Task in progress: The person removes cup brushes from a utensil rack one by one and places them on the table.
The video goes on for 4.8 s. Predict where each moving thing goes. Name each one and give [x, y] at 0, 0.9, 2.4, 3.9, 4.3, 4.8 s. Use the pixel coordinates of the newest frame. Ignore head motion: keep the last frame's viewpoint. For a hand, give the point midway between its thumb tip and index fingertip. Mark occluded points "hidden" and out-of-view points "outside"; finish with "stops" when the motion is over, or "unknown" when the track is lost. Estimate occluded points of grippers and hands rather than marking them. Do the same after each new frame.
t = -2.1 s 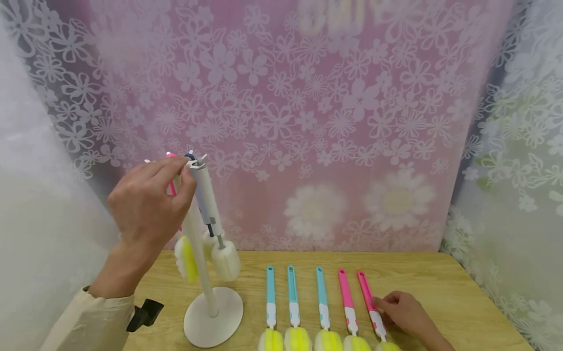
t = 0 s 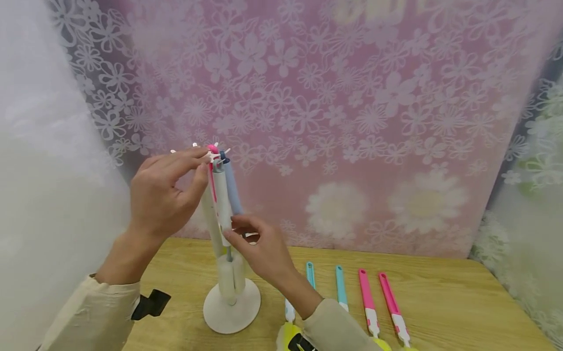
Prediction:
white-handled white sponge brush: [226, 232] [236, 233] [457, 281] [436, 331] [437, 332] [434, 328]
right hand: [233, 226] [237, 226] [457, 259] [436, 320] [444, 317] [429, 286]

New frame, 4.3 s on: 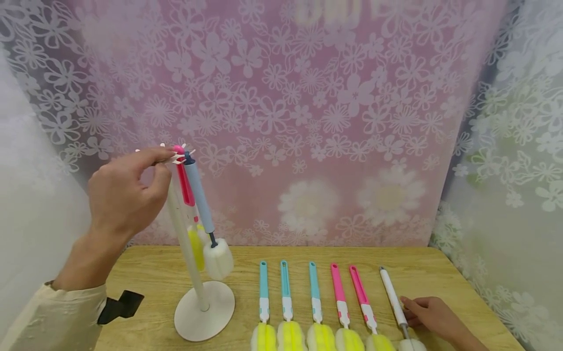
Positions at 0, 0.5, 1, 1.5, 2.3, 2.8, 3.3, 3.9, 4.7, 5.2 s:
light blue-handled white sponge brush: [207, 219] [207, 219] [207, 219] [207, 219] [172, 231] [178, 233] [245, 209] [376, 203] [449, 275] [430, 303]
white utensil rack: [186, 246] [184, 248] [183, 248] [182, 248] [174, 246] [176, 246] [180, 246] [184, 245] stops
left hand: [175, 157] [171, 159] [166, 158] [174, 169] [169, 165] [169, 167] [167, 165] [164, 158] [158, 154] [159, 154]
right hand: [406, 302] [392, 274] [349, 260] [271, 239] [189, 228] [195, 226] [260, 208] [384, 203] [453, 259] [433, 294]

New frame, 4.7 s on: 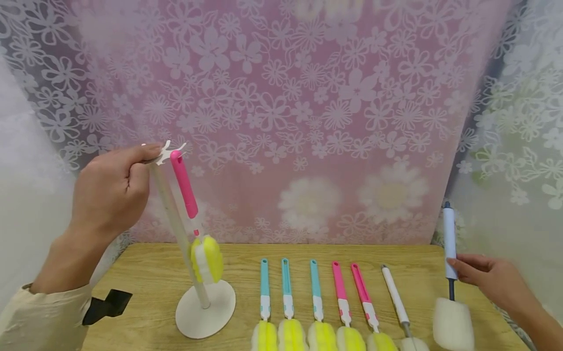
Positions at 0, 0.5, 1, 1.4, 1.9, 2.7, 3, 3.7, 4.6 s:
light blue-handled white sponge brush: [451, 273] [432, 301] [430, 306] [428, 310] stops
left hand: [156, 152] [157, 152] [158, 152] [160, 153] [164, 152] [172, 158] [177, 158] stops
right hand: [456, 257] [434, 292] unknown

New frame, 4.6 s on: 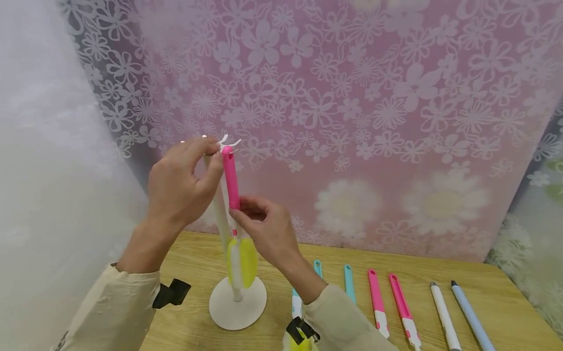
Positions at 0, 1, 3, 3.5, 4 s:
pink-handled yellow sponge brush: [236, 217] [366, 212] [510, 329] [519, 334] [538, 344]
right hand: [238, 207] [372, 201] [505, 319] unknown

